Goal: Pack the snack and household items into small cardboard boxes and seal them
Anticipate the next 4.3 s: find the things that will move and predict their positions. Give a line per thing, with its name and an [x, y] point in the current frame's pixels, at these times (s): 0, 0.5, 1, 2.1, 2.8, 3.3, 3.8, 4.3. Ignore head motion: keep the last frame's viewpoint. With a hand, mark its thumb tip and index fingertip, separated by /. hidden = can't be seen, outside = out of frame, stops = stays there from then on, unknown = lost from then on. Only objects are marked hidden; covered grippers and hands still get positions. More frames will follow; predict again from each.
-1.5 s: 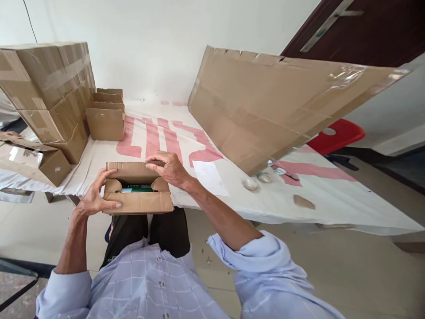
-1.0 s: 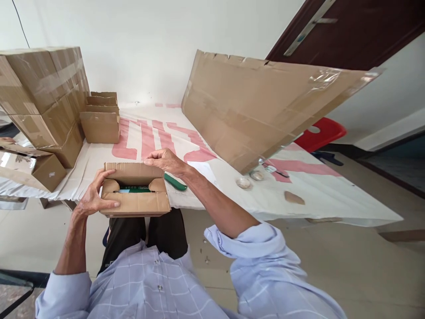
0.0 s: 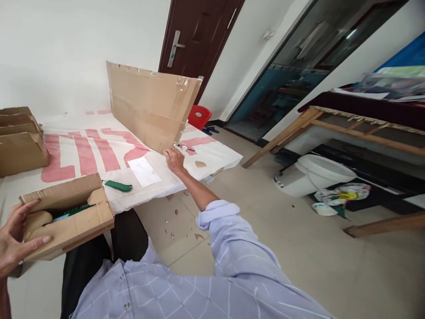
small cardboard box: [66, 217] [68, 216] [78, 219] [66, 212] [68, 211] [70, 211] [72, 210] [73, 207]
green cylindrical can: [70, 213] [72, 211] [73, 220] hidden [61, 220] [64, 219] [63, 221] [61, 218]
left hand: [53, 227]/[40, 199] [54, 227]/[42, 199] [57, 245]/[46, 207] [19, 219]/[33, 204] [47, 228]/[34, 205] [10, 244]/[8, 218] [43, 260]/[23, 224] [52, 249]/[20, 217]
right hand: [166, 152]/[162, 154] [175, 164]/[172, 166] [169, 174]/[166, 174] [80, 215]/[71, 208] [71, 221]/[67, 224] [86, 194]/[90, 199] [80, 213]/[69, 215] [74, 220]/[55, 208]

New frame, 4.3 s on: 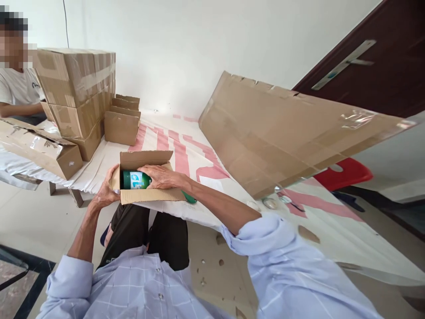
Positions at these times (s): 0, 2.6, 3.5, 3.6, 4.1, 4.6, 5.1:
small cardboard box: [147, 177] [152, 175] [132, 149] [127, 144] [121, 143] [126, 130] [127, 126]
green cylindrical can: [137, 180] [148, 95] hidden hidden hidden hidden hidden
green utility knife: [189, 198] [189, 198] [189, 198] [189, 198] [189, 198] [184, 184] [180, 189]
left hand: [130, 197]/[118, 163] [129, 82]/[126, 83] unknown
right hand: [146, 187]/[136, 171] [185, 119]/[180, 96] [149, 146]/[156, 150] [143, 141]/[144, 145] [156, 151]/[156, 151] [179, 190]/[180, 186] [180, 195]/[180, 191]

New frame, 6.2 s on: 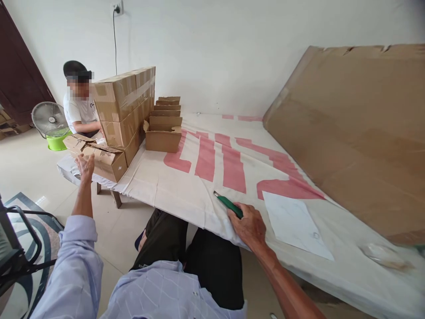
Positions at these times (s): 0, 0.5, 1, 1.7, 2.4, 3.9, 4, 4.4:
small cardboard box: [106, 161] [130, 170] [170, 178] [185, 190] [186, 190] [195, 189] [197, 190] [189, 194]
green utility knife: [228, 205] [228, 202] [243, 207] stops
left hand: [95, 155]/[87, 154] [115, 165]/[108, 163] [154, 177]/[149, 161] [166, 192]/[164, 173] [168, 192]/[165, 175] [167, 187]/[164, 169] [161, 183]/[163, 170] [161, 200]/[162, 170]
right hand: [230, 211]/[231, 206] [229, 209]/[230, 203] [203, 191]/[201, 179] [213, 185]/[213, 174] [207, 169]/[207, 174] [390, 238]/[383, 248] [391, 240]/[389, 251] [369, 232]/[395, 253]

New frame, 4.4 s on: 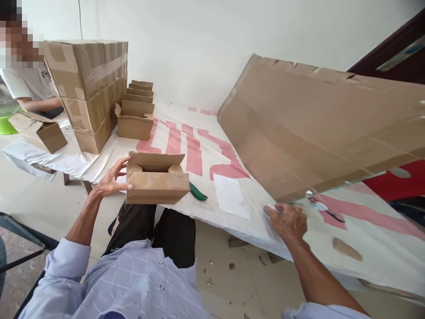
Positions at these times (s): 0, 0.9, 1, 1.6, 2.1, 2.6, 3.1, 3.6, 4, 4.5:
small cardboard box: [157, 180] [156, 180] [156, 182] [157, 189] [168, 184] [148, 175] [142, 174] [178, 185] stops
left hand: [131, 188]/[132, 158] [154, 202]/[145, 160] [150, 203]/[145, 164] [132, 203]/[132, 167] [130, 201]/[131, 164] [107, 189]/[109, 158] [103, 185]/[107, 158] [128, 198]/[135, 163] [131, 197]/[139, 163] [134, 197]/[141, 161]
right hand: [268, 197]/[278, 209] [187, 184]/[186, 176] [183, 185]/[185, 176] [168, 220]/[164, 218] [169, 189]/[176, 175] [185, 170]/[183, 169] [185, 168]/[182, 168] [157, 189]/[157, 198] [175, 191]/[173, 183] [163, 187]/[157, 183]

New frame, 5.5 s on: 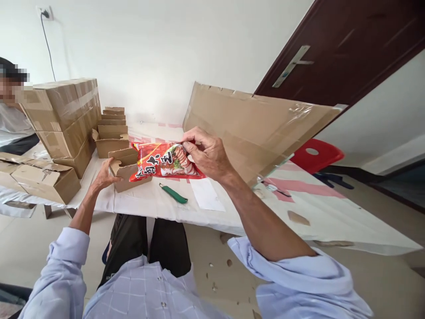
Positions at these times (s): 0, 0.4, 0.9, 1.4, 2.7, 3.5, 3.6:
small cardboard box: [128, 169] [139, 168] [139, 168] [139, 168] [139, 168] [132, 159] [131, 160]
red snack packet: [166, 161] [151, 184] [156, 169] [152, 194] [115, 158] [118, 150] [116, 150]
left hand: [122, 180]/[114, 159] [126, 184]/[129, 181] [143, 176]/[134, 173] unknown
right hand: [184, 144]/[178, 146] [168, 169]/[162, 170] [177, 169]/[171, 178] [164, 189]/[164, 199] [150, 166]/[152, 156] [147, 170]/[145, 173] [146, 169]/[143, 172]

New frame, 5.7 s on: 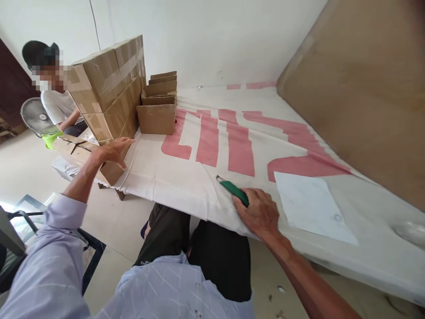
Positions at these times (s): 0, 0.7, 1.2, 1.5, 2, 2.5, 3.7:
small cardboard box: [101, 165] [104, 163] [178, 186] [175, 183] [181, 188] stops
green utility knife: [233, 191] [231, 187] [234, 187] [233, 187] [235, 189] [238, 189] [245, 201]
left hand: [128, 162]/[132, 139] [109, 173]/[126, 151] [180, 167]/[172, 134] [153, 189]/[150, 159] [161, 196]/[154, 173] [165, 202]/[158, 170] [164, 203]/[158, 176]
right hand: [234, 197]/[235, 192] [233, 193]/[235, 189] [237, 193]/[237, 190] [236, 193]/[236, 189] [236, 193]/[236, 188] [236, 193]/[236, 188] [215, 171]/[210, 163]

